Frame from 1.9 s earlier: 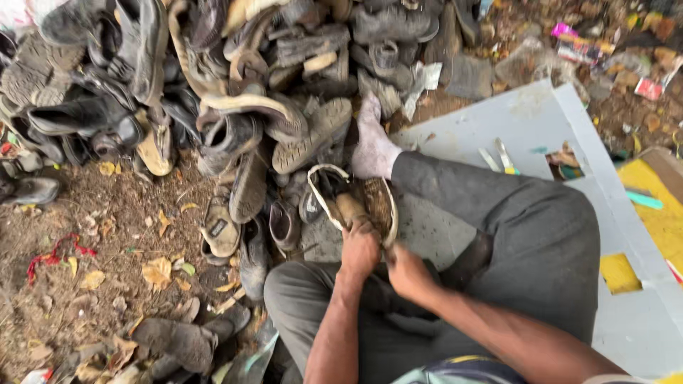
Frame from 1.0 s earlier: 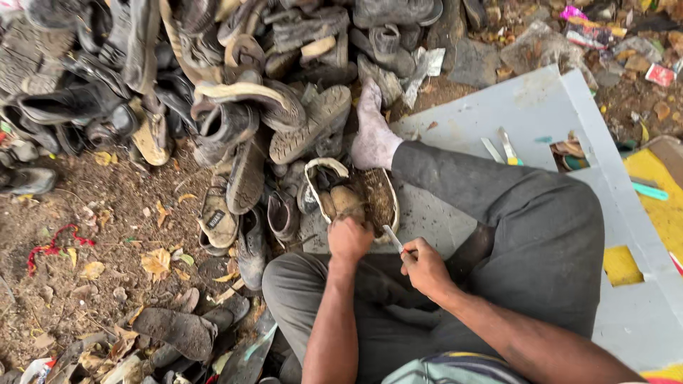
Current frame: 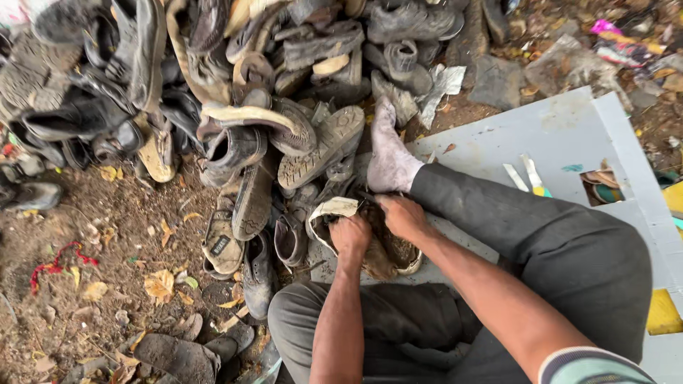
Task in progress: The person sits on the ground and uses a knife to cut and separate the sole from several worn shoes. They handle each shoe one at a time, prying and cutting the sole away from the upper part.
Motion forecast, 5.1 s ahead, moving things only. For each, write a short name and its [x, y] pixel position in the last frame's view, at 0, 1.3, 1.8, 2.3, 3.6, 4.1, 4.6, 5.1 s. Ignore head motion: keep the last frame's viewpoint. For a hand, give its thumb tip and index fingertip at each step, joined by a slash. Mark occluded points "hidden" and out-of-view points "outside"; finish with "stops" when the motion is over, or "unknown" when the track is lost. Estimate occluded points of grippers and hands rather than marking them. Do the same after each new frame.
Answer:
red-handled knife: hidden hidden [411, 274] [398, 261] [419, 294] [437, 297] [429, 254] [419, 240]
brown and white shoe upper: [347, 229] [356, 248] [354, 255] [355, 257] [333, 266] [301, 270] hidden hidden
left hand: [358, 213]/[355, 224] [355, 236]/[354, 244] [351, 237]/[348, 239] [353, 238]/[347, 239] [332, 245]/[328, 245] [299, 247]/[297, 249] [179, 335]/[185, 326] [346, 310]/[339, 301]
right hand: [384, 207]/[376, 198] [409, 265]/[391, 249] [424, 279]/[410, 266] [411, 274]/[394, 258] [443, 308]/[420, 285] [446, 299]/[428, 285] [429, 273]/[436, 266] [412, 261]/[414, 262]

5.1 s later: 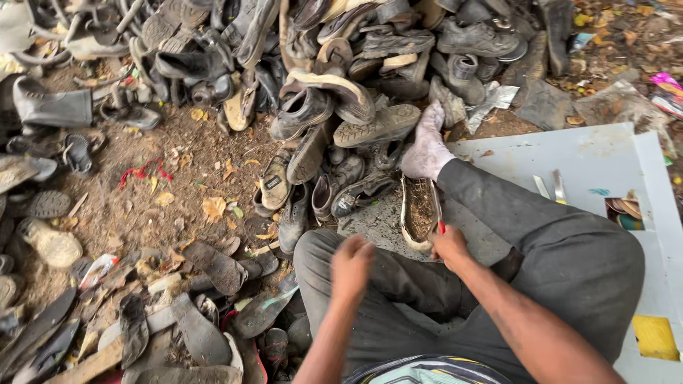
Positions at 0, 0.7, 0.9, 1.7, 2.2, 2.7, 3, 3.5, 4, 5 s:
red-handled knife: [440, 219] [459, 227] [444, 216] [441, 211] [444, 219] [412, 201] [404, 190] [412, 204] [406, 205] [391, 228]
small black shoe: [363, 194] [363, 194] [381, 179] [374, 196] [402, 188] [387, 185] [389, 188] [390, 194] [392, 194] [393, 201]
left hand: [363, 249]/[359, 244] [260, 207]/[259, 203] [364, 190]/[363, 177] [397, 213]/[386, 199] [400, 205]/[396, 191] [384, 192]/[384, 191] [392, 203]/[392, 192] [392, 199]/[392, 195] stops
right hand: [429, 236]/[431, 238] [446, 230]/[444, 238] [438, 226]/[435, 240] [435, 221]/[431, 233] [437, 232]/[440, 241] [419, 212]/[420, 210] [410, 198]/[406, 193] [420, 214]/[413, 203] [411, 211]/[407, 214] [397, 232]/[396, 232]

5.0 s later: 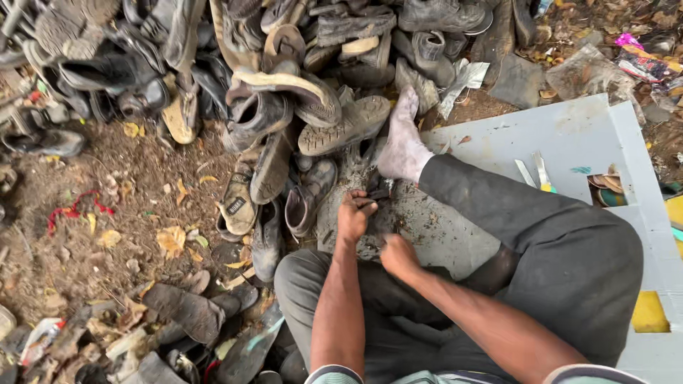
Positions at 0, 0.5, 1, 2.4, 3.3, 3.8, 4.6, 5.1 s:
red-handled knife: [378, 241] [401, 251] [416, 239] [414, 247] [396, 231] [389, 238] [399, 230] [407, 250]
small black shoe: [378, 213] [385, 201] [405, 209] [421, 219] [380, 214] [374, 222] [379, 208] [384, 208]
left hand: [375, 209]/[369, 204] [392, 234]/[388, 227] [415, 218]/[409, 227] [402, 222]/[405, 222] [381, 204]/[376, 209] [375, 203]/[374, 206] [396, 230]/[390, 220] [399, 222]/[395, 220]
right hand: [385, 245]/[384, 244] [404, 254]/[400, 249] [423, 248]/[424, 248] [408, 244]/[407, 250] [399, 236]/[401, 237] [398, 251]/[396, 251] [405, 232]/[405, 231] [411, 256]/[412, 261]

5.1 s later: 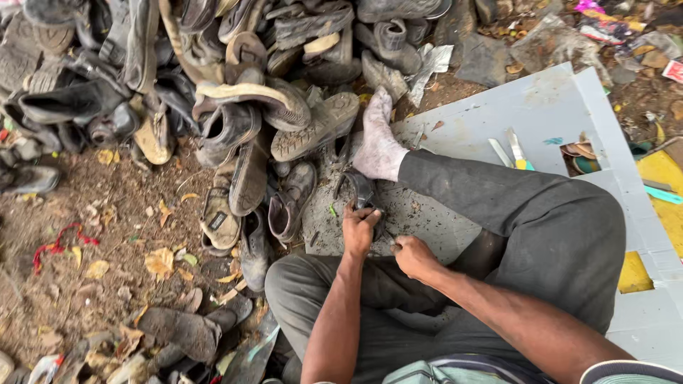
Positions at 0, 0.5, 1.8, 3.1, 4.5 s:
red-handled knife: [391, 240] [395, 234] hidden [405, 208] [390, 230]
small black shoe: [363, 201] [377, 202] [354, 204] [334, 204] [172, 303]
left hand: [379, 213]/[375, 211] [377, 208]/[378, 207] [364, 221]/[350, 218] [346, 211]/[335, 208] [255, 260]/[250, 260]
right hand: [395, 245]/[397, 250] [396, 247]/[396, 250] [385, 223]/[384, 221] [426, 226]/[415, 216] [412, 244]/[397, 230]

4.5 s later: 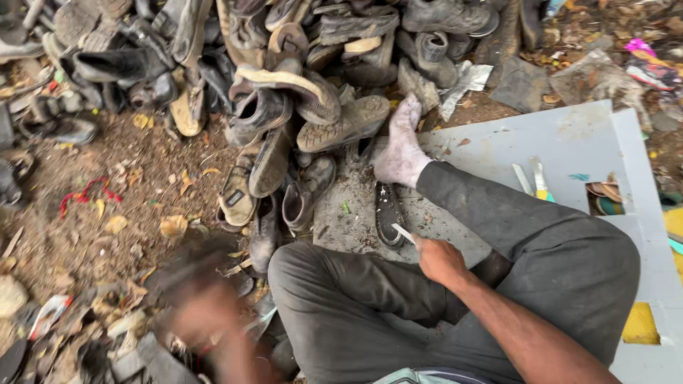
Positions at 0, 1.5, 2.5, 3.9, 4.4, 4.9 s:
red-handled knife: [407, 235] [433, 217] hidden hidden [391, 246] [420, 252]
gray-brown worn shoe: [307, 192] [323, 191] [377, 193] [381, 211] [386, 203] [404, 211]
left hand: [273, 241]/[269, 240] [329, 200]/[316, 204] [375, 211]/[375, 204] [379, 203]/[373, 202] [391, 223]/[384, 218] [421, 217]/[409, 221]
right hand: [427, 252]/[414, 236] [434, 229]/[438, 211] [397, 214]/[391, 200] [385, 235]/[382, 236] [394, 253]/[390, 250] [428, 264]/[425, 265]

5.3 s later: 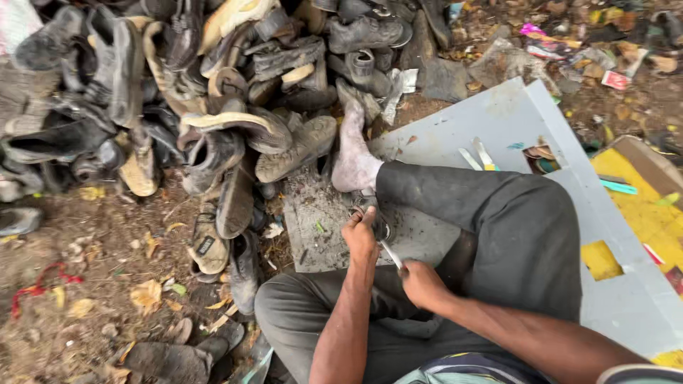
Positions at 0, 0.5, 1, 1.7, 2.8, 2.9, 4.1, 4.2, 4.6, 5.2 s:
red-handled knife: [393, 257] hidden hidden [372, 212] hidden hidden [364, 213] [371, 220] [371, 233] [373, 252]
gray-brown worn shoe: [369, 217] [376, 203] [376, 207] [338, 219] [342, 208] [341, 213] [342, 204] [345, 201] stops
left hand: [374, 204]/[373, 209] [373, 191]/[373, 192] [360, 235]/[372, 221] [354, 205]/[351, 208] [336, 195]/[341, 195] [334, 198]/[338, 197] [356, 212]/[350, 207] [356, 210]/[350, 207] [356, 207]/[354, 208] [345, 206]/[345, 205]
right hand: [401, 259]/[398, 260] [380, 241]/[376, 248] [386, 240]/[385, 244] [372, 215]/[374, 215] [369, 218]/[365, 213] [373, 229]/[371, 226] [368, 216]/[372, 217] [372, 225]/[376, 228] [370, 233]/[372, 243] [372, 263]/[371, 271]

